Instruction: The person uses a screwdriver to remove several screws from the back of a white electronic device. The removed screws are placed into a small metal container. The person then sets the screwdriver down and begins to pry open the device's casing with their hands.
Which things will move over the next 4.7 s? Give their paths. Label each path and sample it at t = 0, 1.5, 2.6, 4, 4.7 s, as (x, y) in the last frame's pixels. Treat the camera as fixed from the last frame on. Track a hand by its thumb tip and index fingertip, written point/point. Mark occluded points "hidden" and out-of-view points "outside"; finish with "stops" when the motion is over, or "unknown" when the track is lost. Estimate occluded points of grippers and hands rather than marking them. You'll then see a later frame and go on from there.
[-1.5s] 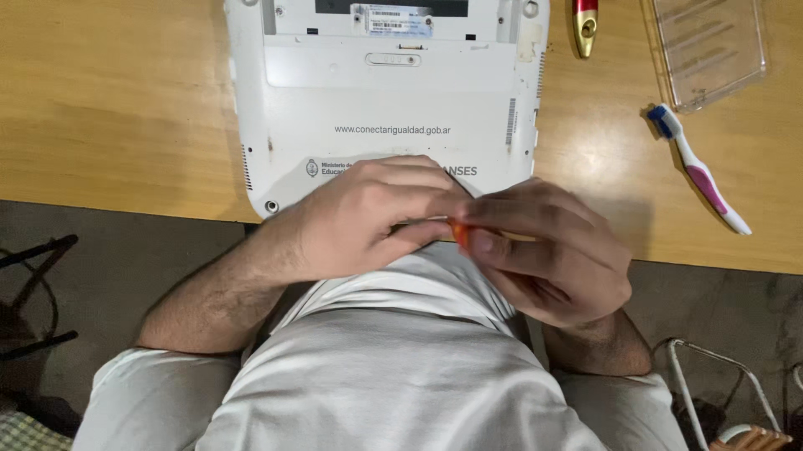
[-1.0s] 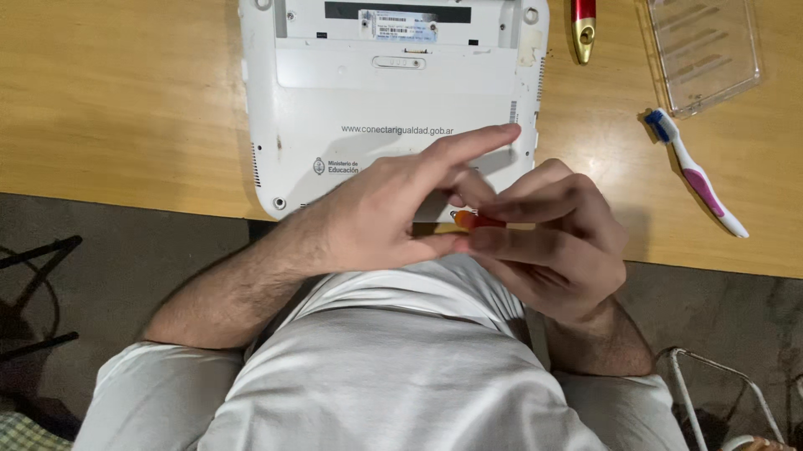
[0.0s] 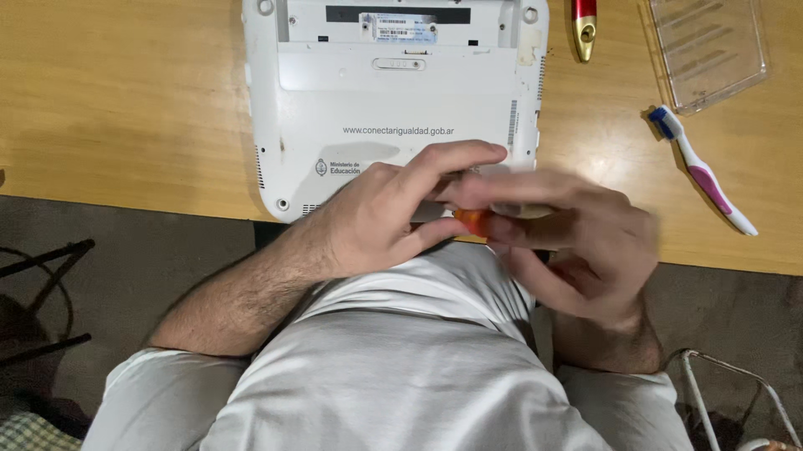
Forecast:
red and orange screwdriver: (474, 222) (493, 244) (483, 221) (480, 232) (473, 226)
left hand: (475, 231)/(493, 151) (462, 210)/(443, 181) (462, 213)/(448, 181) (473, 233)/(475, 219) (471, 231)/(511, 164)
right hand: (487, 232)/(483, 223) (469, 251)/(467, 221) (480, 228)/(487, 212) (481, 242)/(507, 246) (467, 244)/(487, 241)

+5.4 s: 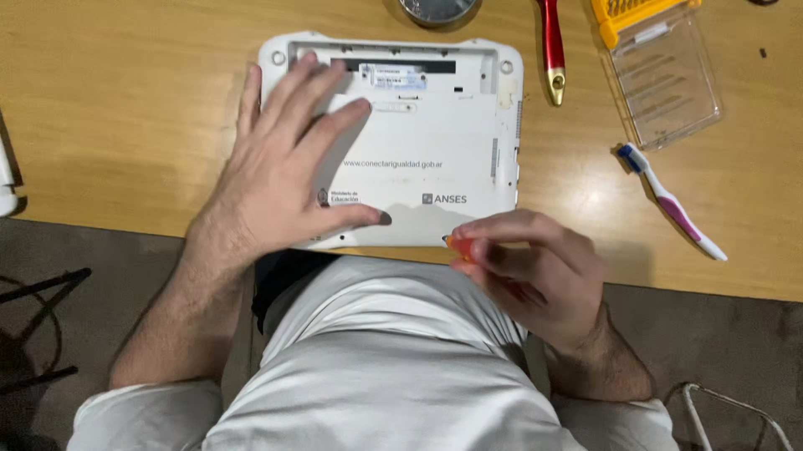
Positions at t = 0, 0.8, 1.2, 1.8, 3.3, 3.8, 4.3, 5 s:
red and orange screwdriver: (463, 247) (546, 18) outside outside outside outside outside (457, 56)
white laptop base: (386, 143) (444, 138) (445, 113) (441, 103) (440, 117) (439, 116) (433, 103) (428, 105)
left hand: (385, 222)/(366, 106) (425, 172)/(412, 102) (406, 116)/(396, 88) (398, 108)/(388, 88) (397, 115)/(389, 93) (396, 110)/(388, 89) (380, 85)/(371, 59) (372, 70)/(370, 67)
right hand: (462, 263)/(475, 249) (538, 26)/outside outside outside outside outside outside (452, 59)/(457, 56)

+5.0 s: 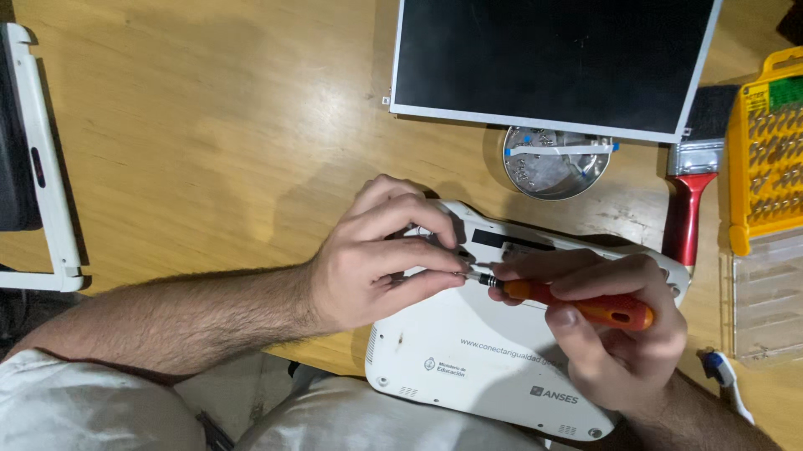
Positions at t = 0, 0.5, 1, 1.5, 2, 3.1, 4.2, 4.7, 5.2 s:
red and orange screwdriver: (565, 299) (557, 298) (613, 250) (532, 397) outside outside outside outside (470, 436)
white laptop base: (514, 321) (514, 321) (514, 312) (508, 339) (513, 349) (515, 345) (517, 341) stops
tiny metal screw: (459, 273) (458, 270) (448, 333) (438, 393) (429, 450) outside (430, 435) outside (434, 424)
left hand: (462, 279)/(459, 268) (461, 276)/(459, 262) (473, 292)/(446, 258) (433, 434)/(421, 391) (443, 427)/(429, 414) (445, 414)/(429, 403) stops
right hand: (559, 310)/(564, 292) (538, 310)/(553, 285) (593, 250)/(612, 234) (496, 394)/(552, 396) outside (464, 450)/outside (452, 440)/outside (452, 442)/outside (456, 431)/(474, 446)

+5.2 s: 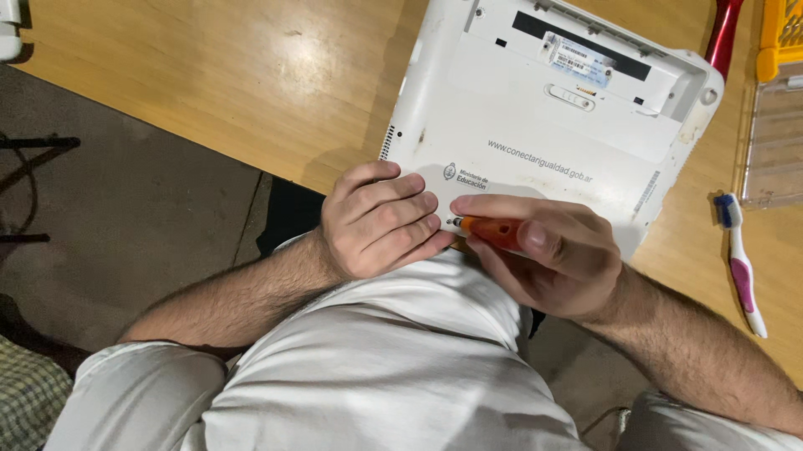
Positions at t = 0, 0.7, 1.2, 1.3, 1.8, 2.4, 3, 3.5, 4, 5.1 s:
red and orange screwdriver: (489, 231) (474, 225) (470, 240) (463, 244) (472, 243) (460, 270) (475, 256) (480, 252) (472, 249) (473, 267)
white laptop base: (548, 130) (549, 133) (552, 141) (553, 142) (555, 139) (562, 143) stops
left hand: (457, 233)/(434, 219) (475, 240)/(455, 207) (478, 255)/(469, 221) (467, 257)/(466, 228) (475, 261)/(477, 226) (473, 262)/(456, 236) (477, 260)/(470, 226) (475, 252)/(464, 233) (467, 253)/(461, 228) (472, 258)/(464, 231)
right hand: (469, 240)/(498, 226) (473, 231)/(500, 229) (457, 253)/(476, 249) (460, 249)/(462, 252) (445, 267)/(493, 256) (468, 284)/(468, 275) (457, 288)/(488, 268) (470, 282)/(473, 273) (450, 288)/(477, 256) (478, 298)/(471, 275)

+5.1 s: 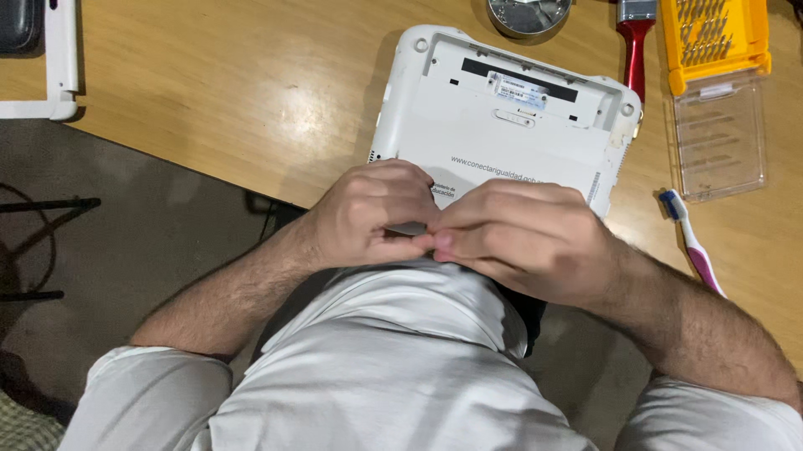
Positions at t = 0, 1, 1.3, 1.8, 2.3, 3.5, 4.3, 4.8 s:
red and orange screwdriver: (434, 238) (433, 234) (408, 234) (563, 129) outside outside outside (530, 118)
white laptop base: (502, 148) (503, 143) (505, 146) (498, 148) (489, 133) (488, 127) (487, 127) (502, 137)
left hand: (442, 244)/(435, 225) (444, 240)/(429, 226) (414, 290)/(438, 204) (456, 147)/(463, 101) (448, 117)/(444, 90) (448, 105)/(442, 82) (443, 94)/(438, 74) (450, 174)/(433, 130)
right hand: (440, 263)/(433, 245) (428, 257)/(449, 246) (425, 259)/(415, 243) (551, 142)/(550, 118) outside (552, 0)/outside outside (552, 108)/(538, 109)

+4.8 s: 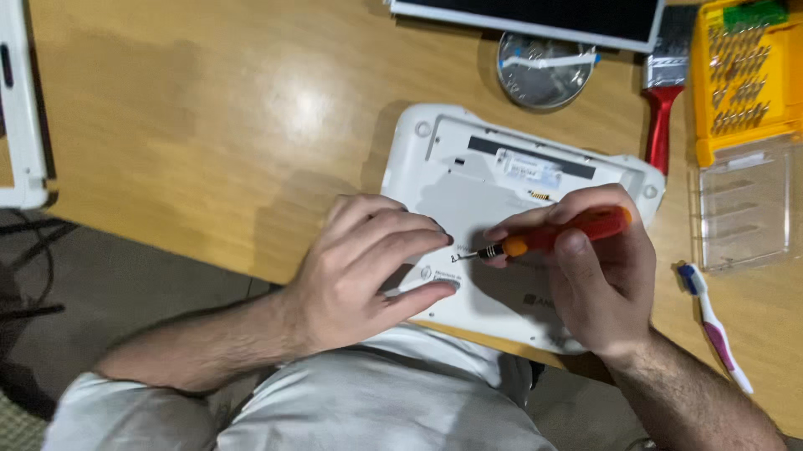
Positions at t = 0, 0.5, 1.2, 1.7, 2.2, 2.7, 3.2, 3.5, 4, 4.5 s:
red and orange screwdriver: (547, 236) (535, 258) (518, 296) (514, 300) (505, 309) (546, 297) (401, 328) (412, 316) (390, 328) (382, 327)
white laptop base: (512, 229) (512, 229) (512, 229) (512, 229) (512, 229) (502, 237) (492, 235) (498, 230) stops
tiny metal screw: (455, 258) (453, 279) (451, 282) (450, 283) (451, 288) (460, 298) (351, 329) (362, 308) (347, 314) (349, 312)
left hand: (457, 287)/(438, 242) (454, 277)/(447, 271) (458, 274)/(439, 281) (456, 275)/(442, 282) (453, 278)/(442, 282) (375, 282)/(364, 268) (368, 321)/(361, 305) (377, 318)/(365, 300) stops
right hand: (573, 234)/(555, 222) (520, 260)/(538, 247) (508, 307)/(497, 279) (493, 307)/(527, 280) (478, 318)/(534, 309) (512, 304)/(606, 287) (405, 322)/(409, 339) (403, 321)/(429, 311) (382, 326)/(401, 334) (377, 326)/(387, 337)

